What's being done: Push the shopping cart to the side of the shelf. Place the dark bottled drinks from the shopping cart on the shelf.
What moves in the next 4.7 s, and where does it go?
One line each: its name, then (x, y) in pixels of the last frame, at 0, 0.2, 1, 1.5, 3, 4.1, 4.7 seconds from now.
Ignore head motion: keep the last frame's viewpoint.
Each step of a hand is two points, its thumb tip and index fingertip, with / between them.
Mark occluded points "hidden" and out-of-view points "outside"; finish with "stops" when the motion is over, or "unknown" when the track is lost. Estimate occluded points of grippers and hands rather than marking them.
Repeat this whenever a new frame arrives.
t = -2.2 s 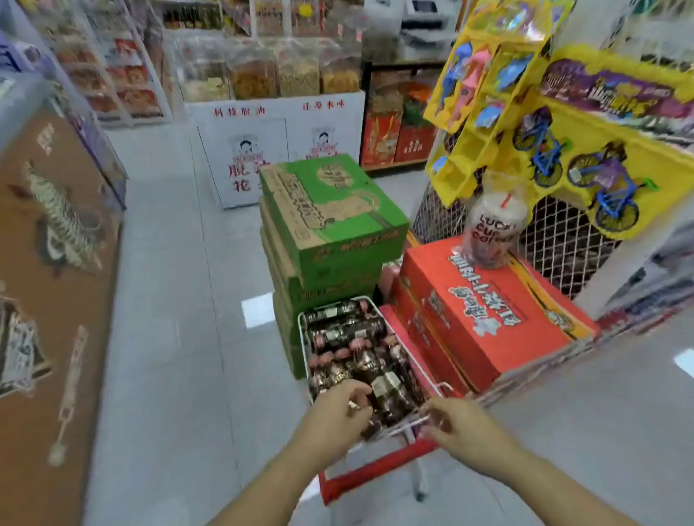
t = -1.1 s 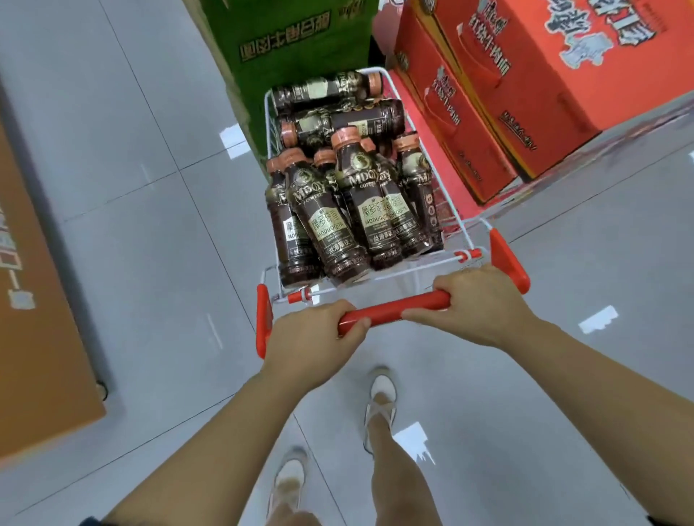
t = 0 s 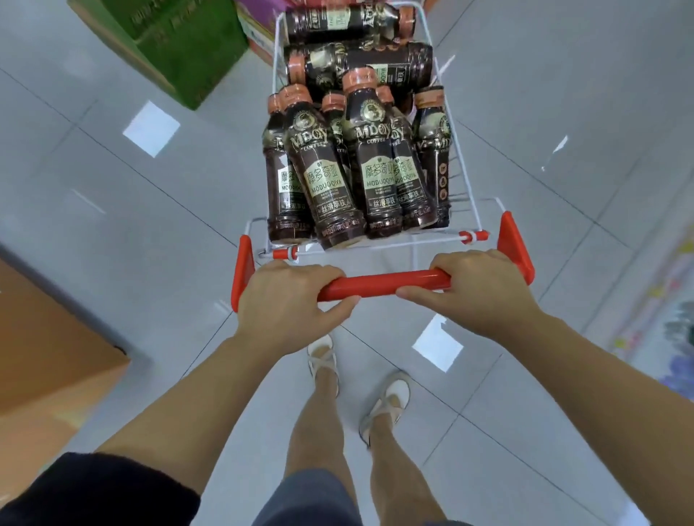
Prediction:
white wire shopping cart with red handle: (369, 179) (437, 187) (631, 112) outside outside outside outside
dark coffee bottle with brown cap: (372, 154) (446, 173) (659, 93) outside outside outside outside
dark coffee bottle with brown cap: (321, 168) (393, 177) (602, 84) outside outside outside outside
dark coffee bottle with brown cap: (408, 165) (474, 187) (655, 131) outside outside outside outside
dark coffee bottle with brown cap: (362, 65) (457, 83) outside outside outside outside outside
dark coffee bottle with brown cap: (338, 130) (416, 141) (637, 57) outside outside outside outside
dark coffee bottle with brown cap: (285, 174) (352, 175) (565, 72) outside outside outside outside
dark coffee bottle with brown cap: (347, 21) (450, 37) outside outside outside outside outside
dark coffee bottle with brown cap: (433, 157) (506, 185) outside outside outside outside outside
left hand: (357, 291)/(344, 287) (405, 302)/(388, 293) (562, 203)/(533, 192) outside/(661, 103) outside outside outside
right hand: (403, 289)/(435, 284) (458, 313)/(478, 308) (620, 233)/(627, 248) outside outside outside outside

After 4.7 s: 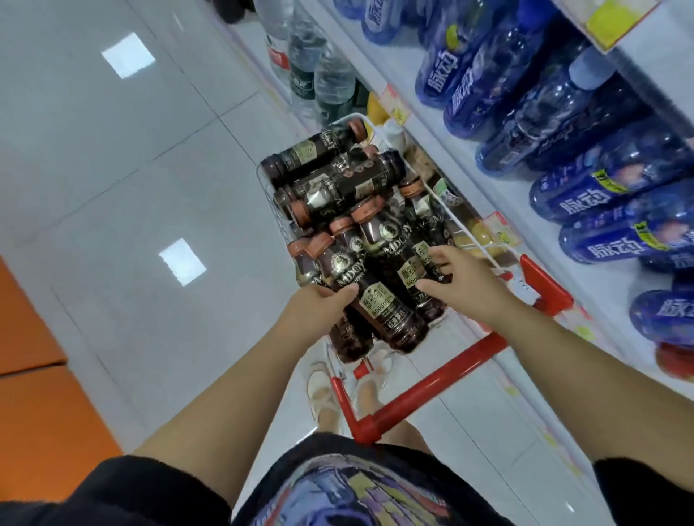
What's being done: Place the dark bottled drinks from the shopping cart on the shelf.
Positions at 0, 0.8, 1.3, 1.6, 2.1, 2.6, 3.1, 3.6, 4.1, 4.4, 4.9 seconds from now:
dark coffee bottle with brown cap: (399, 258) (436, 241) hidden hidden hidden hidden hidden hidden hidden hidden hidden
dark coffee bottle with brown cap: (367, 293) (381, 189) hidden hidden hidden hidden hidden hidden hidden hidden hidden
left hand: (357, 281)/(346, 304) (414, 190)/(373, 194) unknown
right hand: (413, 280)/(423, 245) (418, 231)/(448, 210) unknown

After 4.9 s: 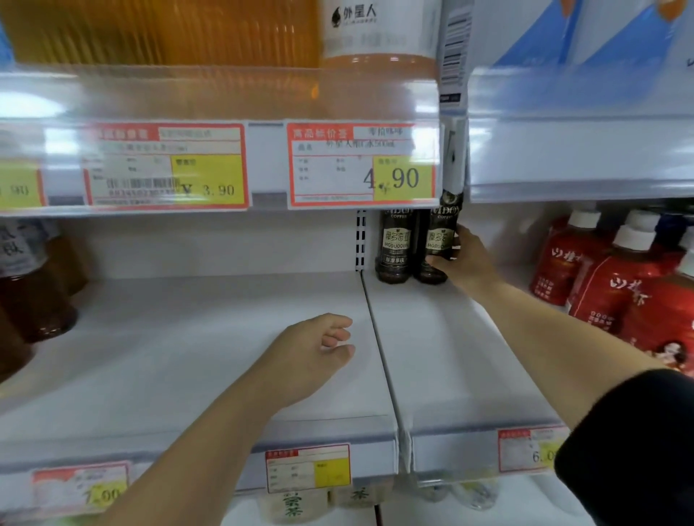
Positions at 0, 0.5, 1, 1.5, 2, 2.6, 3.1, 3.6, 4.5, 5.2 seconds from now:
dark coffee bottle with brown cap: hidden hidden hidden outside outside outside outside hidden (616, 387) (594, 317)
dark coffee bottle with brown cap: hidden hidden hidden outside outside outside outside hidden (445, 332) (457, 339)
left hand: (351, 340)/(355, 314) (355, 344)/(358, 316) outside/(189, 514) outside outside outside outside unknown
right hand: (425, 260)/(443, 228) (423, 275)/(451, 249) outside outside outside outside outside unknown

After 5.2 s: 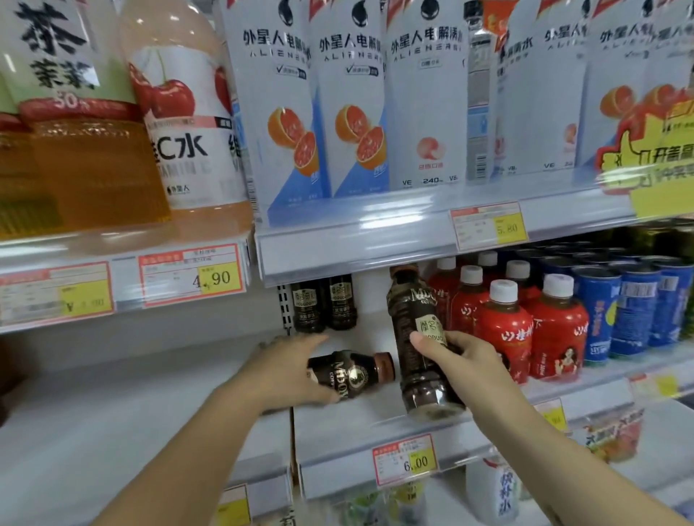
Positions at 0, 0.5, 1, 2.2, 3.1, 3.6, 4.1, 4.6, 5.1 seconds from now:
dark coffee bottle with brown cap: (421, 342) (378, 297) (372, 291) (365, 284) stops
dark coffee bottle with brown cap: (338, 375) (296, 364) (298, 370) (334, 327) (309, 309) (296, 303) stops
left hand: (339, 396)/(331, 334) (290, 380)/(280, 351) (289, 383)/(281, 349) (315, 384)/(310, 350) (273, 407)/(279, 390) outside outside outside outside
right hand: (410, 338)/(416, 335) (367, 303)/(387, 289) (358, 307)/(373, 275) (320, 333)/(332, 302) (307, 340)/(319, 310) outside outside outside outside

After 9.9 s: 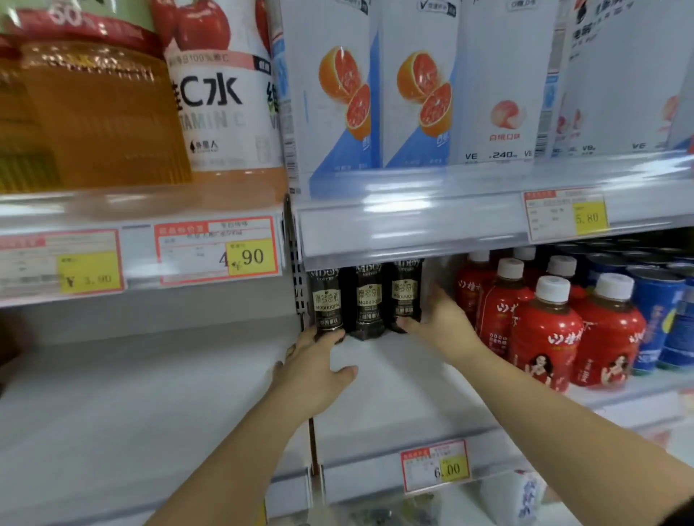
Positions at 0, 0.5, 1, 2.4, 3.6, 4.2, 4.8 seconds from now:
dark coffee bottle with brown cap: (404, 293) (406, 270) (406, 270) (406, 270) (406, 270) hidden hidden
dark coffee bottle with brown cap: hidden outside outside outside outside (342, 337) (344, 323)
dark coffee bottle with brown cap: hidden hidden outside outside outside (398, 333) (395, 318)
left hand: (356, 361)/(344, 322) outside outside outside outside (366, 334)/(330, 307) (368, 324)/(321, 300)
right hand: (397, 322)/(414, 292) outside outside outside (297, 519)/(288, 491) (407, 261)/(426, 268) (376, 331)/(402, 265)

